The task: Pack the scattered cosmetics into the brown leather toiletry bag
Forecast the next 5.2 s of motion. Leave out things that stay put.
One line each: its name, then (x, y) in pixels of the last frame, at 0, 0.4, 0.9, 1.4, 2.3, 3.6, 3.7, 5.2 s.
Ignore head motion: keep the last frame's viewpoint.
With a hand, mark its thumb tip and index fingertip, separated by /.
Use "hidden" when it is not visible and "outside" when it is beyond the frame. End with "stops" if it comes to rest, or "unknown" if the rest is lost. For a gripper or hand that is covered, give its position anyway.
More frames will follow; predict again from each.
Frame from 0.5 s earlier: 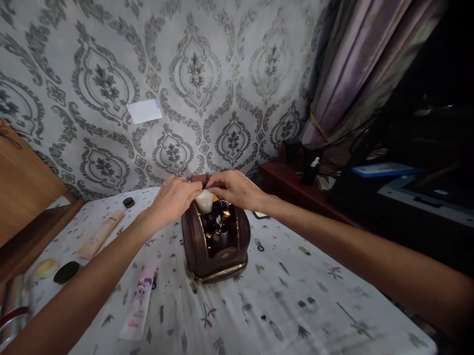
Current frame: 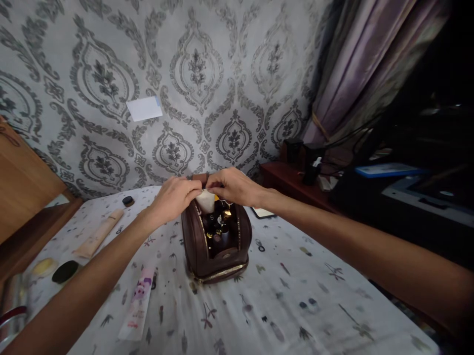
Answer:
cream tube with white cap: (206, 201) (209, 201) (210, 199) (208, 192) (212, 208) (214, 207) (214, 207) (209, 208)
left hand: (199, 189)/(199, 197) (202, 197)/(203, 202) (215, 234)/(217, 228) (210, 240)/(218, 233) (217, 240)/(222, 231) unknown
right hand: (213, 189)/(209, 196) (218, 188)/(215, 196) (220, 187)/(216, 194) (220, 175)/(216, 182) (216, 199)/(225, 205) (227, 199)/(222, 204) (226, 199)/(220, 202) (161, 347)/(157, 351)

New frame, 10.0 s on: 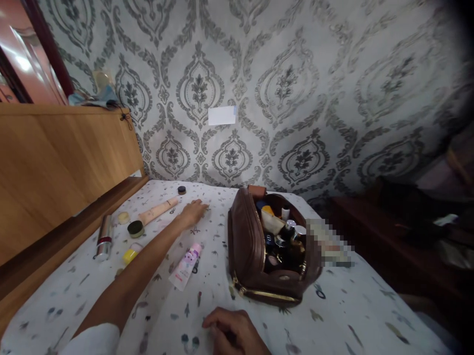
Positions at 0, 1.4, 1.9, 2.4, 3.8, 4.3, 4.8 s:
left hand: (202, 210)/(208, 207) (175, 197)/(179, 195) (170, 221)/(170, 222) (164, 246)/(161, 236) (195, 254)/(196, 244) (179, 233)/(180, 231) (164, 228)/(167, 226)

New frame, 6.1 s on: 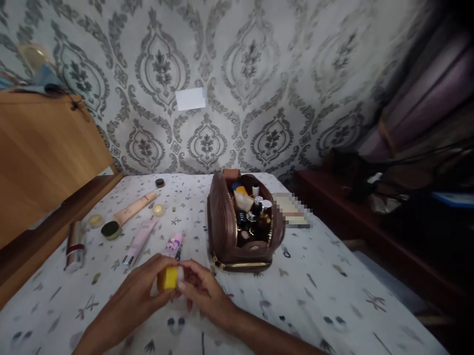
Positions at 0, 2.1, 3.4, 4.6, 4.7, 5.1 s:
small jar with yellow lid: (171, 278) (225, 185) hidden hidden hidden (232, 187)
right hand: (178, 282)/(172, 268) (234, 188)/(231, 186) unknown

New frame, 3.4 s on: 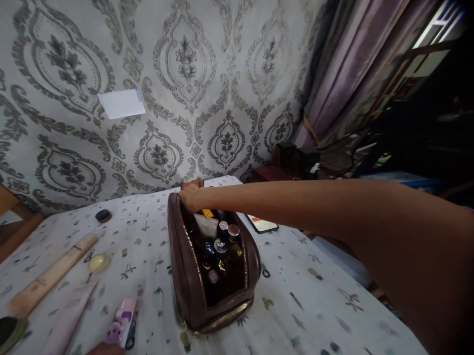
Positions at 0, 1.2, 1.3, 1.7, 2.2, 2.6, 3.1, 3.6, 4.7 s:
round jar with dark green lid: (10, 331) (10, 331) (10, 331) (10, 331) (10, 331) (10, 331) (10, 331) (4, 325) (114, 297)

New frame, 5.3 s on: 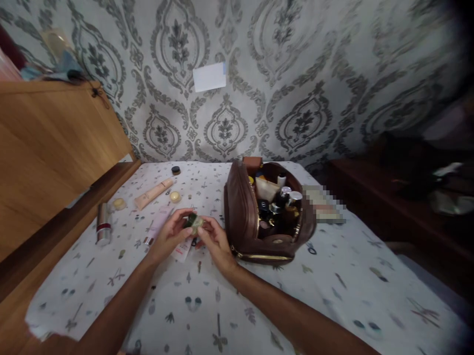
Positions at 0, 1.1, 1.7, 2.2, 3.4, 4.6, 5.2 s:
left hand: (192, 228)/(192, 212) (194, 224)/(191, 214) (189, 220)/(192, 213) (188, 221)/(192, 213) (189, 224)/(192, 215) (182, 218)/(189, 217) (190, 203)/(192, 206)

